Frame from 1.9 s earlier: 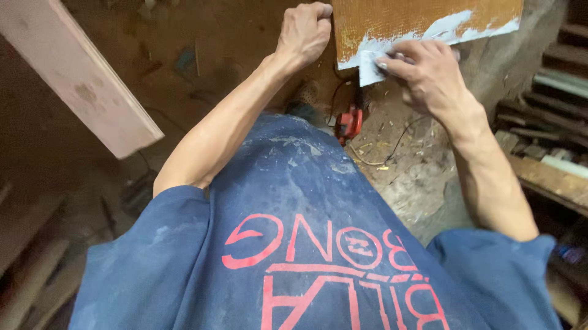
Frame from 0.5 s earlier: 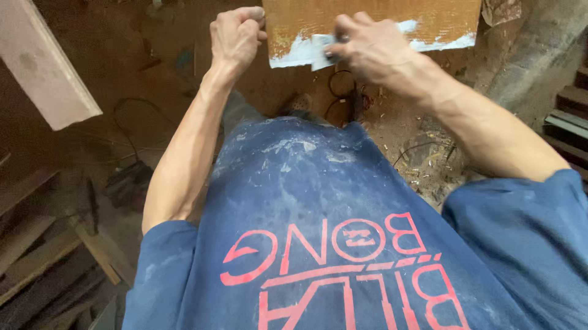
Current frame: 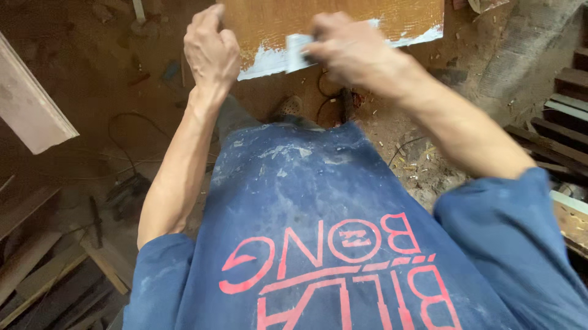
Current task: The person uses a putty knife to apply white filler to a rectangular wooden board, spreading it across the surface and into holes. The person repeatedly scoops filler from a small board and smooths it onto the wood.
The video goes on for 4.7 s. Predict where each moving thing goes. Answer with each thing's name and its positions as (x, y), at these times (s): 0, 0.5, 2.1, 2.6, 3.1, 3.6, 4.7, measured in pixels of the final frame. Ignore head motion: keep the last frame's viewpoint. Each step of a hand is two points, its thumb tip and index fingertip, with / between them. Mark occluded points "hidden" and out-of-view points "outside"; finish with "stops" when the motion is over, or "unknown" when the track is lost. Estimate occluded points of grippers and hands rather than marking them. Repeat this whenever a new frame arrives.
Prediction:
metal putty knife with dark handle: (309, 51) (419, 34) (343, 50) (362, 44) (405, 37) (386, 37) (285, 60)
left hand: (217, 32)/(219, 4) (231, 36)/(234, 7) (241, 9)/(238, 13) (239, 15)/outside (250, 12)/outside outside outside
right hand: (322, 63)/(307, 56) (429, 38)/(414, 35) (373, 42)/(340, 48) (385, 38)/(357, 46) (416, 38)/(408, 31) (381, 42)/(393, 32) (287, 59)/(294, 52)

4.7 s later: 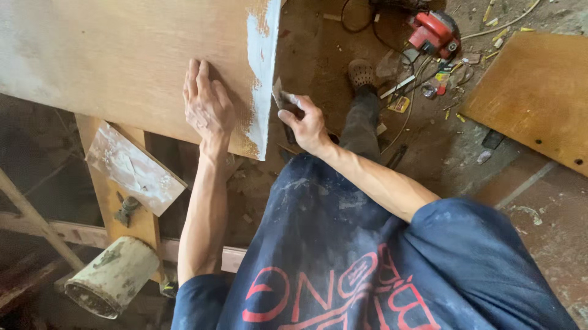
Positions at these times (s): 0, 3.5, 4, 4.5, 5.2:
metal putty knife with dark handle: (282, 105) (225, 88) outside (203, 13) (227, 42)
left hand: (214, 82)/(203, 62) (210, 113)/(218, 114) (200, 126)/(205, 121) (201, 126)/(202, 121) (197, 137)/(190, 119)
right hand: (280, 108)/(284, 90) (223, 77)/(225, 84) outside (218, 7)/(217, 34) (220, 21)/(222, 40)

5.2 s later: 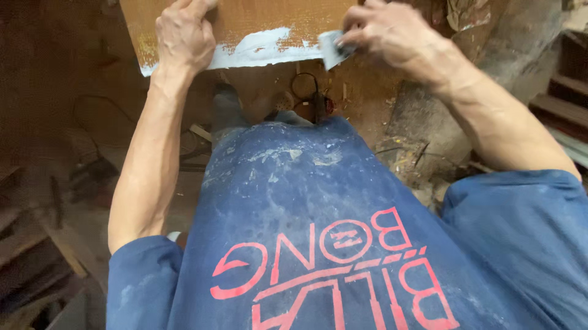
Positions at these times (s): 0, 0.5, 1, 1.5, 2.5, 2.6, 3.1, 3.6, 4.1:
metal putty knife with dark handle: (343, 46) (344, 88) (302, 72) (294, 70) (273, 93) (277, 83) (260, 94) (241, 105) (234, 104)
left hand: (192, 20)/(213, 4) (218, 2)/outside outside outside outside outside outside outside outside
right hand: (362, 39)/(341, 40) (341, 91)/(352, 76) (299, 76)/(313, 69) (288, 73)/(299, 66) (264, 96)/(277, 90) (269, 88)/(281, 84) (250, 98)/(263, 94) (235, 108)/(245, 103) (221, 108)/(233, 104)

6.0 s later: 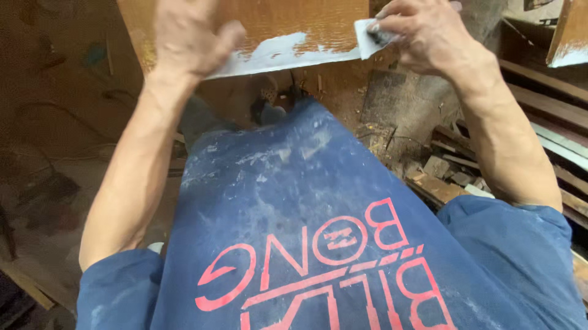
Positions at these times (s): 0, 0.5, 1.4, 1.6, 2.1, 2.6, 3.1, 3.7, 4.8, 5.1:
metal putty knife with dark handle: (379, 34) (343, 39) (371, 13) (357, 38) (354, 39) (385, 35) (340, 56) (342, 46) (311, 64) (328, 53)
right hand: (397, 43)/(377, 31) (367, 45)/(335, 44) (386, 19)/(360, 25) (383, 34)/(349, 41) (384, 34)/(351, 40) (377, 46)/(387, 18) (327, 58)/(355, 46) (333, 47)/(356, 42) (315, 67)/(327, 58) (320, 59)/(337, 55)

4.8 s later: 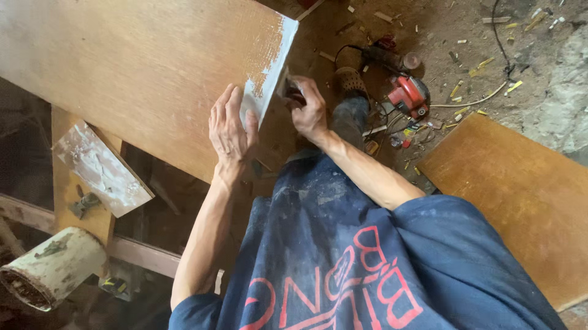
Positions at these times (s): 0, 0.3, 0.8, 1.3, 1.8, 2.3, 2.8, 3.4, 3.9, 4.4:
metal putty knife with dark handle: (288, 90) (293, 66) (290, 106) (316, 6) (255, 27) (261, 15) (262, 0) (275, 46) (249, 58) (255, 45)
left hand: (251, 109)/(236, 89) (247, 109)/(234, 90) (247, 105)/(234, 86) (209, 119)/(198, 109) (208, 135)/(199, 128) (211, 133)/(201, 128) (208, 129)/(198, 122) (189, 108)/(178, 96) (180, 98)/(171, 81) (181, 94)/(174, 77)
right hand: (293, 85)/(293, 72) (293, 74)/(297, 61) (293, 100)/(293, 83) outside/(309, 9) (264, 6)/(255, 31) outside/(262, 20) outside/(261, 2) (278, 59)/(270, 35) (250, 68)/(252, 47) (261, 59)/(259, 41)

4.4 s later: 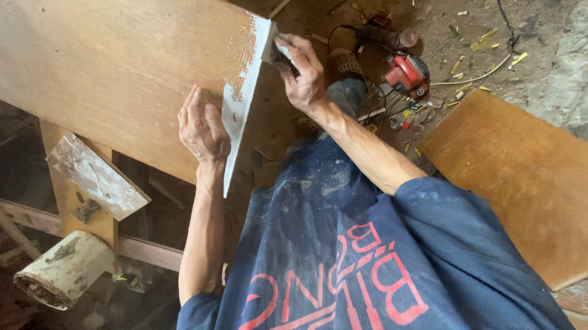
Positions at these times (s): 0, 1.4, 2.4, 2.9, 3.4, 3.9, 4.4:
metal putty knife with dark handle: (276, 51) (276, 44) (284, 32) (252, 32) (266, 54) (266, 93) (267, 65)
left hand: (207, 106)/(200, 90) (207, 108)/(198, 92) (206, 145)/(193, 137) (241, 204)/(231, 200) (233, 196)/(223, 192) (232, 193)/(222, 188) (246, 193)/(237, 190)
right hand: (281, 65)/(279, 48) (280, 44)/(281, 25) (306, 9)/(279, 38) (262, 14)/(254, 41) (275, 30)/(270, 58) (272, 73)/(266, 94) (288, 41)/(271, 63)

